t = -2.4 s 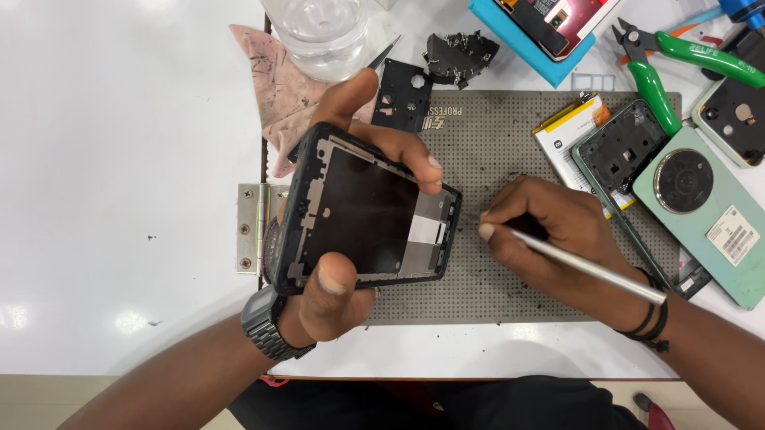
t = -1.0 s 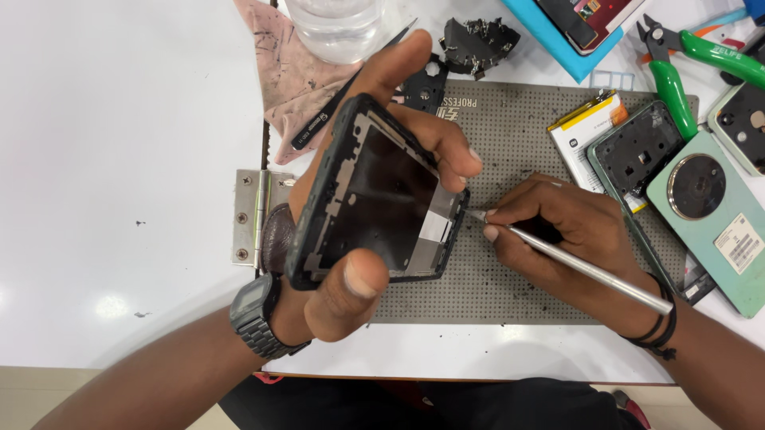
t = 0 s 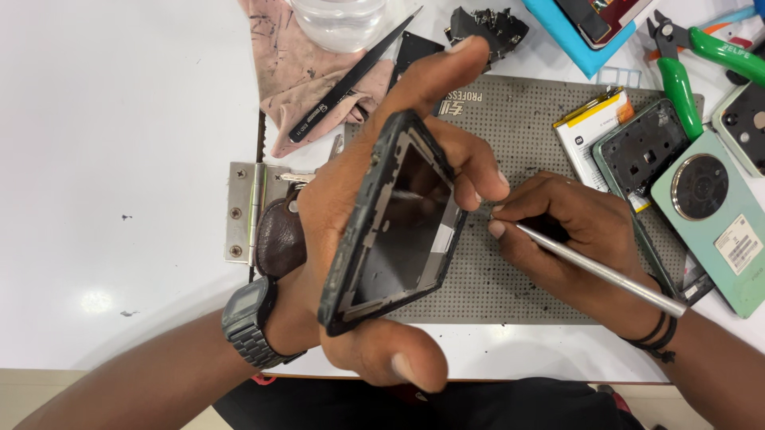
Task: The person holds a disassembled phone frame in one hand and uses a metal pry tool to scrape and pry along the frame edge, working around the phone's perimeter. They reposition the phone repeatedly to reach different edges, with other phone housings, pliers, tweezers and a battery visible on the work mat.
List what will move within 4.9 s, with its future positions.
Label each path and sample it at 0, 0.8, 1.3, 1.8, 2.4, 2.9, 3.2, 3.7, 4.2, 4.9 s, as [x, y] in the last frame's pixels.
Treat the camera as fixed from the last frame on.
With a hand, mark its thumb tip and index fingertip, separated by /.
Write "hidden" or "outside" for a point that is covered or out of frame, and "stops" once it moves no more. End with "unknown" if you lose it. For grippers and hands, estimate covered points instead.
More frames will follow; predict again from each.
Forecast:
black phone frame: [397, 222] [410, 233] [426, 243] [435, 248] [409, 235] [398, 230] [395, 230] [393, 225] [388, 221] [383, 221]
silver metal pry knife: [581, 262] [581, 262] [585, 262] [586, 262] [580, 268] [566, 299] [566, 286] [562, 293] [553, 317] [561, 306]
left hand: [400, 366]/[466, 141] [421, 412]/[464, 176] outside/[476, 177] outside/[479, 144] [391, 416]/[466, 194] [360, 407]/[449, 109] [355, 423]/[454, 141] [354, 418]/[448, 145] [341, 412]/[437, 106] [327, 402]/[426, 98]
right hand: [496, 233]/[508, 218] [500, 239]/[505, 219] [503, 234]/[507, 212] [499, 230]/[507, 209] [493, 244]/[503, 225] [475, 273]/[489, 263] [476, 268]/[485, 251] [475, 276]/[479, 265] [464, 304]/[470, 287] [469, 274]/[477, 264]

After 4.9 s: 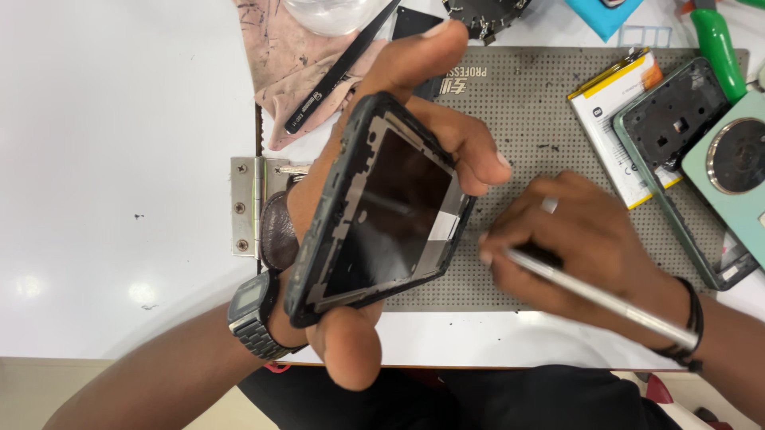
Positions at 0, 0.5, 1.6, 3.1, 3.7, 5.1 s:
black phone frame: [382, 210] [361, 185] [366, 237] [371, 231] [370, 225] [352, 284]
silver metal pry knife: [586, 290] [577, 249] [576, 249] [572, 236] [568, 229] [520, 252]
left hand: [319, 398]/[430, 76] [277, 292]/[373, 48] [298, 389]/[365, 110] [308, 366]/[365, 106] [319, 354]/[361, 107] [367, 266]/[372, 250]
right hand: [487, 259]/[495, 249] [490, 221]/[505, 201] [481, 224]/[496, 217] [481, 219]/[492, 213] [479, 211]/[490, 201] [457, 235]/[466, 210]

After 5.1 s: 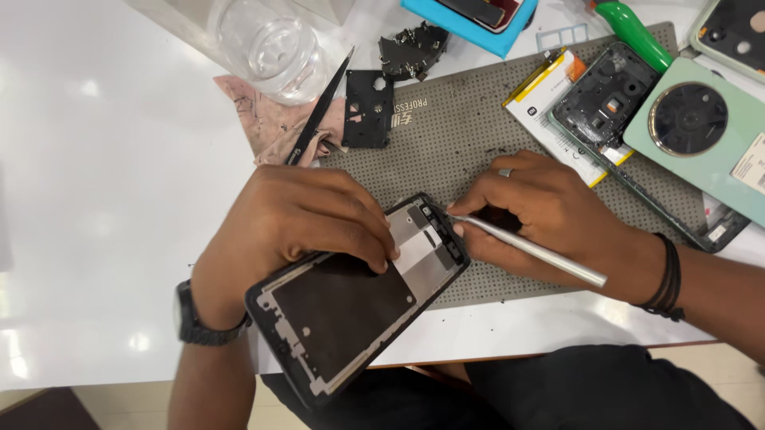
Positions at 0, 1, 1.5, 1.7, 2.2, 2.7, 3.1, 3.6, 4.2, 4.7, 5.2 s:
black phone frame: [356, 294] [398, 315] stops
silver metal pry knife: [521, 244] [526, 253] [535, 256] [541, 256] [544, 245] [542, 240] stops
left hand: [366, 276]/[370, 262] [407, 253]/[403, 258] [409, 257]/[403, 260] [409, 257]/[401, 262] [408, 258]/[401, 263] [412, 259]/[401, 264] [410, 259]/[404, 262] [410, 260]/[401, 262] [409, 259]/[398, 264] stops
right hand: [459, 238]/[462, 214] [467, 242]/[469, 221] [467, 248]/[467, 226] [470, 249]/[468, 225] [474, 243]/[465, 222] [470, 238]/[464, 220] stops

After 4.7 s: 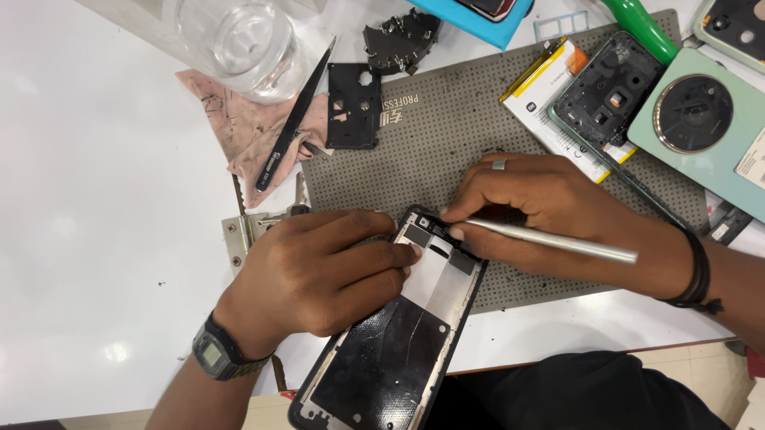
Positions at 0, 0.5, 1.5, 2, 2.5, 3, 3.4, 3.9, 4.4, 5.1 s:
black phone frame: [388, 324] [388, 324] [393, 324] [397, 326] [394, 326] [405, 325] stops
silver metal pry knife: [539, 238] [533, 239] [555, 239] [572, 244] [526, 245] [536, 251] [535, 250] [535, 255] [532, 254] [560, 247]
right hand: [465, 239]/[456, 222] [459, 241]/[453, 222] [474, 242]/[469, 227] [479, 249]/[473, 235] [452, 244]/[447, 219] [455, 250]/[450, 229] [456, 240]/[453, 221] [455, 253]/[450, 232] [453, 244]/[449, 224] [474, 235]/[471, 225]

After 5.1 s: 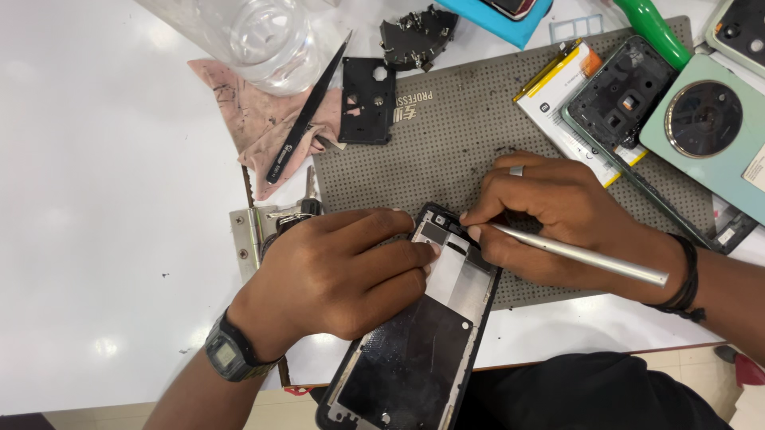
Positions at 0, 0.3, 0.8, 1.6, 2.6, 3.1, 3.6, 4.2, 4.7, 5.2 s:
black phone frame: [412, 325] [412, 325] [398, 310] [386, 236] [400, 334] [310, 195] [328, 217] [325, 223] [328, 227] [329, 230]
silver metal pry knife: [564, 250] [559, 249] [558, 235] [572, 177] [551, 188] [554, 227] [520, 220] [511, 230] [507, 229] [514, 229]
left hand: [417, 266]/[401, 272] [415, 270]/[400, 275] [413, 258]/[398, 261] [376, 333]/[357, 131] [418, 367]/[435, 350] [301, 206]/[250, 127] [352, 224]/[279, 144] [371, 228]/[282, 153] [382, 232]/[286, 155] [387, 241]/[288, 155]
right hand: [478, 236]/[475, 226] [473, 245]/[473, 230] [471, 218]/[472, 197] [494, 162]/[480, 147] [484, 182]/[484, 144] [482, 211]/[474, 194] [460, 212]/[459, 183] [457, 220]/[457, 198] [451, 221]/[449, 196] [454, 220]/[457, 198]

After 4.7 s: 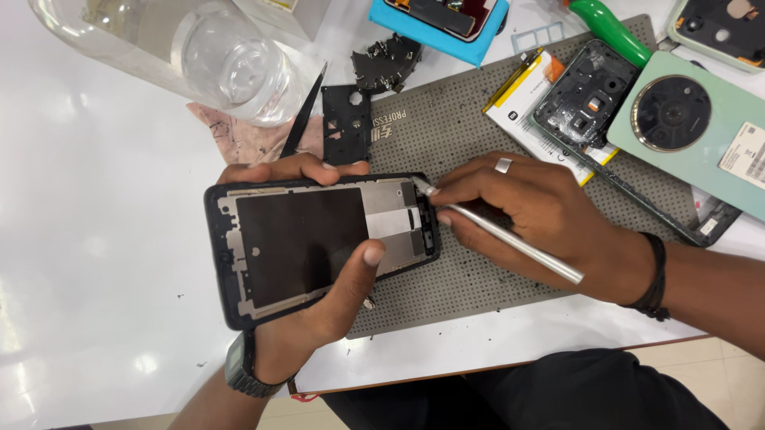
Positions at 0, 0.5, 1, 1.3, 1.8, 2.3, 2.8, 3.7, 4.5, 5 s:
black phone frame: [323, 241] [323, 244] [322, 245] [322, 242] [325, 244] [326, 243] [330, 244] [342, 250] [348, 281] [390, 313]
silver metal pry knife: [498, 231] [506, 229] [513, 227] [516, 219] [535, 222] [534, 221] [527, 228] [528, 239] [569, 227] [585, 289]
left hand: [375, 242]/[278, 178] [380, 250]/[280, 178] [386, 255]/[280, 180] [387, 253]/[279, 176] [389, 253]/[278, 171] [390, 250]/[283, 169] [415, 300]/[286, 172] [443, 362]/[300, 186] [437, 370]/[325, 232] [345, 327]/[386, 312]
right hand: [444, 226]/[439, 203] [447, 225]/[449, 203] [452, 218]/[453, 200] [451, 213]/[452, 198] [460, 217]/[464, 207] [464, 214]/[465, 201] [467, 220]/[466, 203] [470, 227]/[465, 211] [483, 213]/[486, 188] [498, 261]/[522, 246]

